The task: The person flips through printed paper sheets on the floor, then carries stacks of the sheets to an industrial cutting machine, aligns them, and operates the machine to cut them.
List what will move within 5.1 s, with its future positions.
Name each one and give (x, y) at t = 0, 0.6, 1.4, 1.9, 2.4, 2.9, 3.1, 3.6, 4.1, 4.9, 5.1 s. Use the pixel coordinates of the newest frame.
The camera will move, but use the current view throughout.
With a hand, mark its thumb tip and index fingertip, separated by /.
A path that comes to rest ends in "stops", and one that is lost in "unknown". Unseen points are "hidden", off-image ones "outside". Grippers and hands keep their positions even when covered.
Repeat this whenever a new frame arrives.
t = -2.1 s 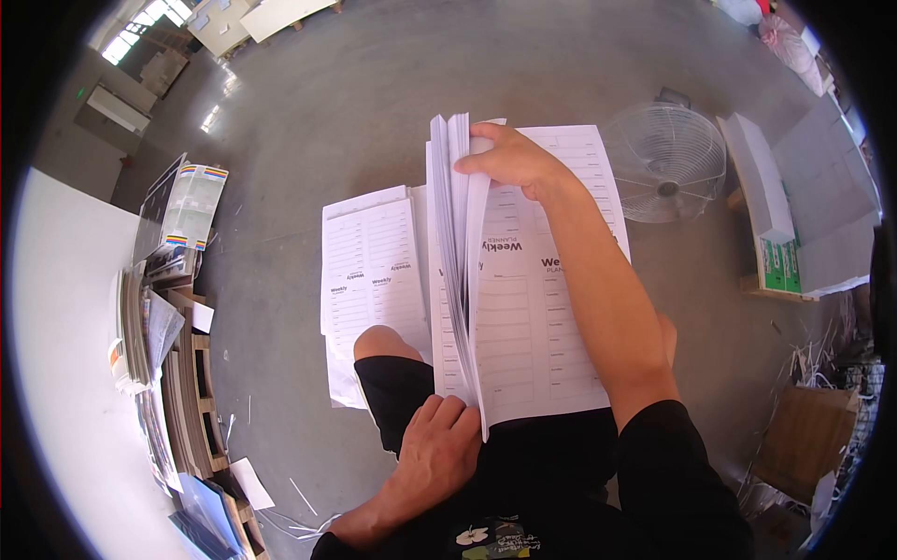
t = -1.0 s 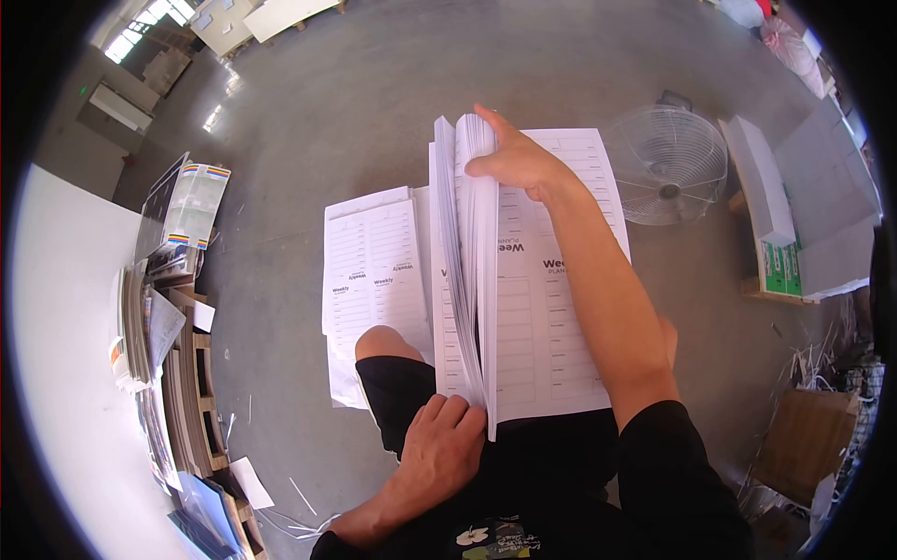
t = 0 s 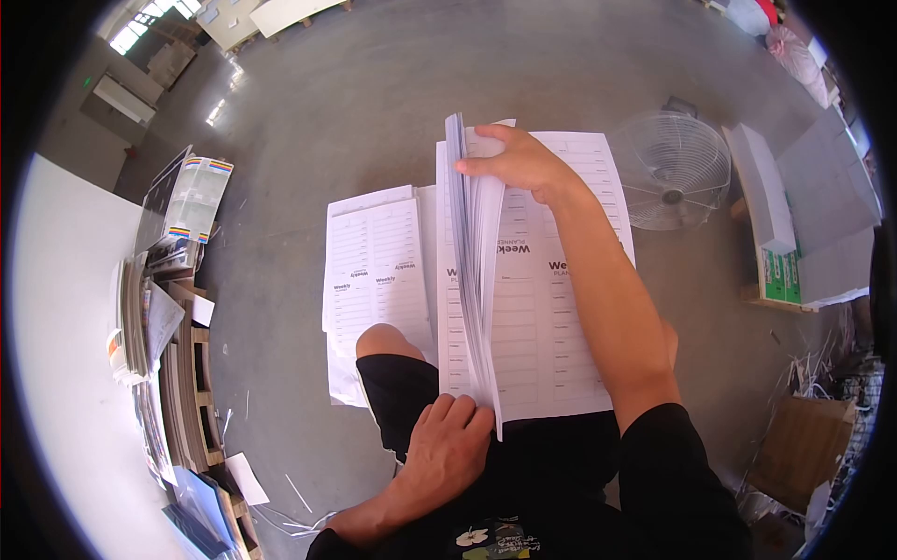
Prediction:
thick stack of weekly planner sheets: (513, 277) (514, 278) (519, 278) (538, 274) (611, 216) hidden hidden hidden hidden hidden hidden
left hand: (480, 432)/(484, 423) (479, 432)/(481, 424) (469, 434)/(451, 408) (538, 438)/(495, 383) (606, 445)/(555, 360) unknown
right hand: (461, 168)/(480, 135) (460, 169)/(480, 135) (480, 171)/(480, 134) (513, 146)/(513, 90) (600, 65)/(576, 4) unknown

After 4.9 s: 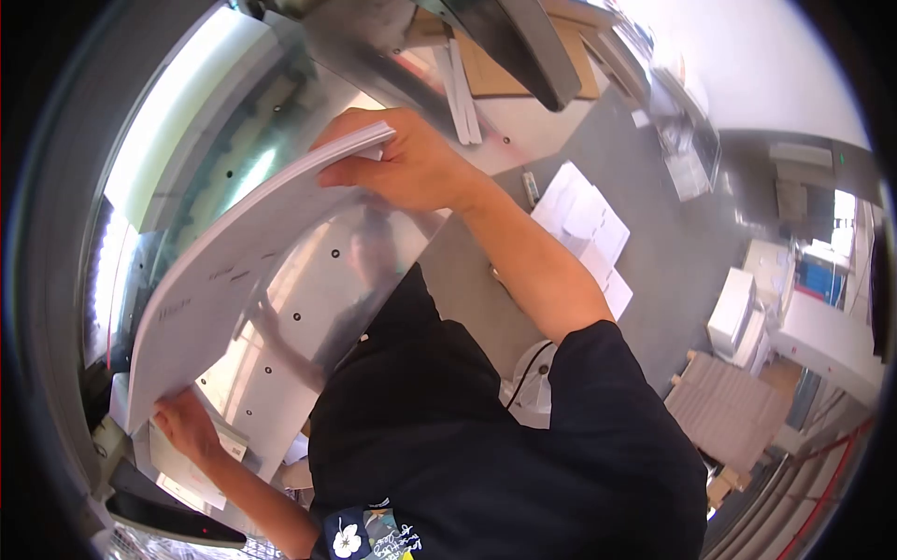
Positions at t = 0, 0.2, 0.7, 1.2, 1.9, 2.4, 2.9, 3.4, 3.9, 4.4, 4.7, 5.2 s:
thick stack of weekly planner sheets: (217, 266) (227, 280) (233, 286) (273, 258) (259, 247) (234, 249) (207, 290) (172, 292) (176, 289) (189, 278) (191, 262) (246, 292)
left hand: (160, 395)/(155, 380) (164, 384)/(154, 366) (172, 359)/(161, 350) (223, 325)/(219, 318) (225, 326)/(219, 320) (194, 338)/(187, 333) (177, 370)/(166, 360) (167, 354)/(157, 340) (173, 347)/(166, 339) (181, 337)/(180, 329) (192, 338)/(193, 330) (235, 351)/(231, 345)
right hand: (333, 180)/(317, 165) (334, 209)/(320, 194) (339, 224)/(327, 213) (355, 196)/(353, 179) (345, 241)/(351, 232) (337, 192)/(380, 148) (291, 155)/(285, 150) (312, 171)/(305, 148) (319, 167)/(312, 145) (310, 180)/(307, 151) (319, 181)/(326, 146) (342, 203)/(339, 183)

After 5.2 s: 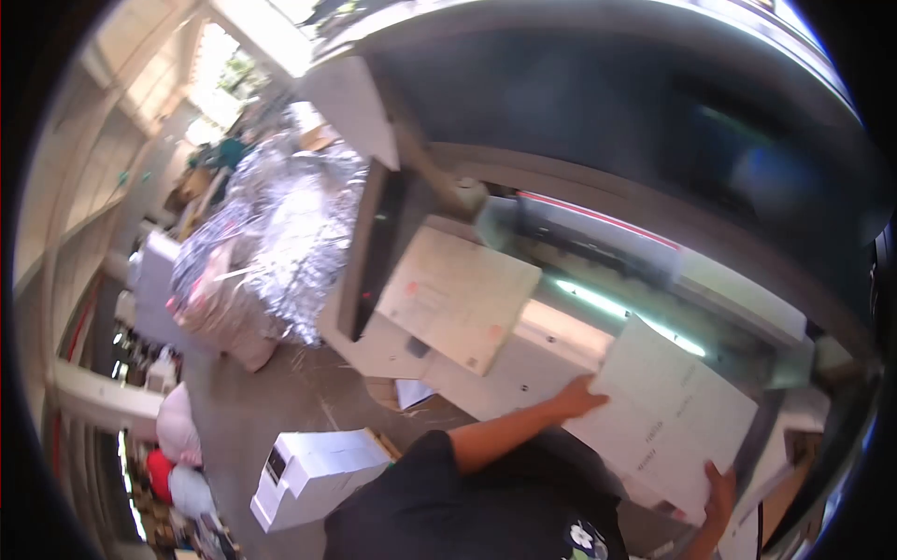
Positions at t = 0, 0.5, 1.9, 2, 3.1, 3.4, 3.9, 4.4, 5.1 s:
thick stack of weekly planner sheets: (669, 417) (689, 423) (761, 298) (762, 293) (746, 297) (741, 297) (750, 296) (750, 296) hidden
printed cardboard sheet with QR codes: (457, 297) (457, 297) (457, 297) (457, 297) (457, 297) (457, 297) (459, 297) (587, 360) (753, 322)
left hand: (605, 396)/(600, 383) (608, 396)/(609, 382) (695, 262)/(695, 266) (696, 256)/(696, 261) (706, 263)/(692, 261) (591, 299)/(567, 266) (509, 310)/(497, 312) (640, 349)/(622, 321) (674, 341)/(665, 289)
right hand: (710, 463)/(716, 451) (721, 493)/(710, 486) (775, 309)/(779, 307) (775, 298)/(779, 299) (740, 296)/(743, 288) (752, 296)/(745, 302) (689, 352)/(690, 343) (582, 419)/(590, 403) (765, 347)/(763, 346)

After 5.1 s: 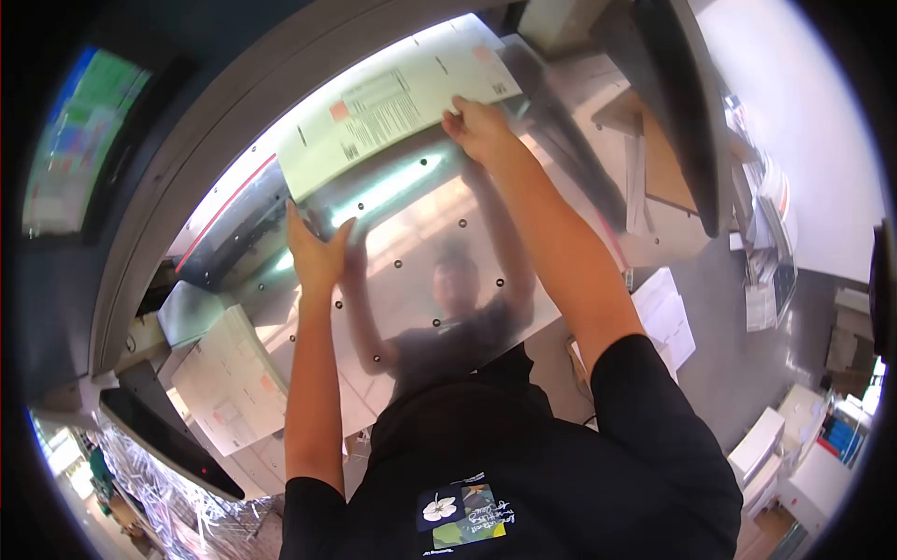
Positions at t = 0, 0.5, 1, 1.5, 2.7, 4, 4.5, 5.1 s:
printed cardboard sheet with QR codes: (392, 106) (392, 83) (369, 76) (388, 76) stops
left hand: (349, 219)/(289, 201) (321, 144)/(284, 137) (319, 143)/(284, 138) (575, 279)/(561, 250) (640, 347)/(635, 345) (673, 289)/(668, 286) (671, 280)/(669, 280) (678, 282)/(675, 281)
right hand: (453, 98)/(453, 99) (451, 57)/(452, 58) (621, 258)/(619, 256) (624, 452)/(620, 453) (668, 421)/(664, 423) (689, 326)/(682, 329) (654, 326)/(647, 326) (659, 332)/(653, 332)

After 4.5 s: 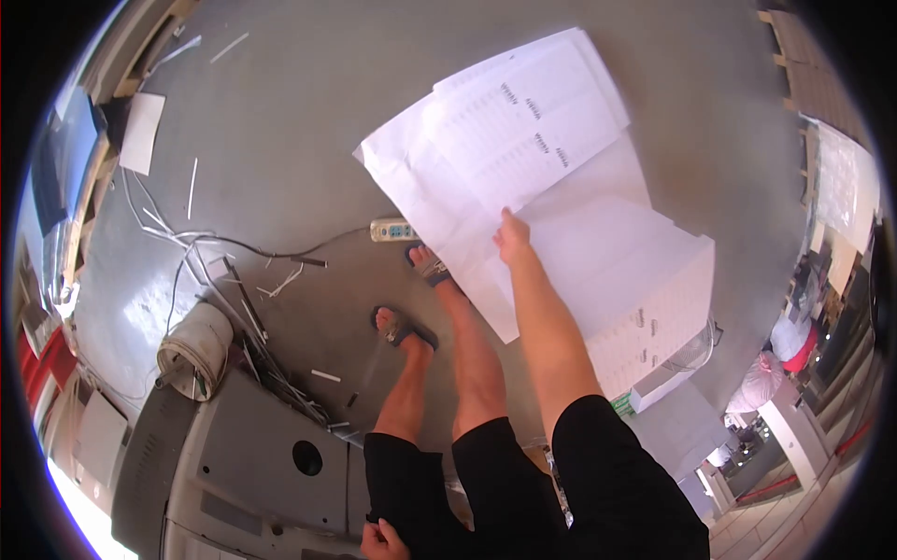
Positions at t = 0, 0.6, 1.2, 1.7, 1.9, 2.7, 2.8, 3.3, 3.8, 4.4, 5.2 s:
thin stack of weekly planner sheets: (530, 123) (531, 126) (617, 156) outside outside outside outside outside outside outside outside
left hand: (383, 520)/(386, 531) (383, 514)/(384, 526) (419, 550)/(409, 540) outside outside outside outside outside outside outside outside
right hand: (501, 208)/(497, 218) (518, 198)/(514, 206) (675, 314)/(662, 276) outside outside outside outside outside outside outside outside

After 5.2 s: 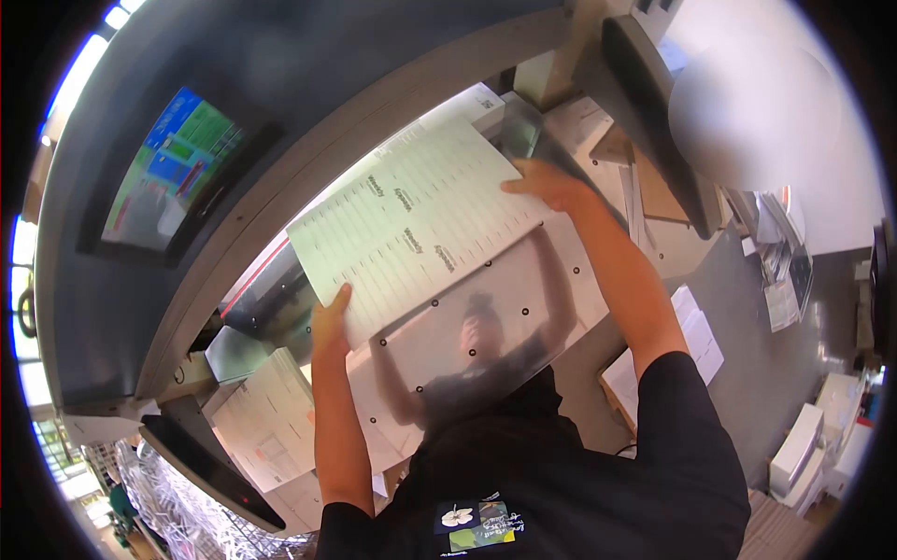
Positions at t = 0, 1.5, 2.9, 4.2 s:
thin stack of weekly planner sheets: (411, 220) (406, 147) (385, 167) (381, 164)
printed cardboard sheet with QR codes: (266, 417) (266, 417) (266, 417) (331, 368)
left hand: (348, 286)/(343, 281) (335, 202)/(325, 203) (337, 234)/(312, 237) (306, 343)/(310, 343)
right hand: (503, 187)/(497, 174) (406, 152)/(412, 155) (426, 130)/(435, 128) (381, 403)/(369, 385)

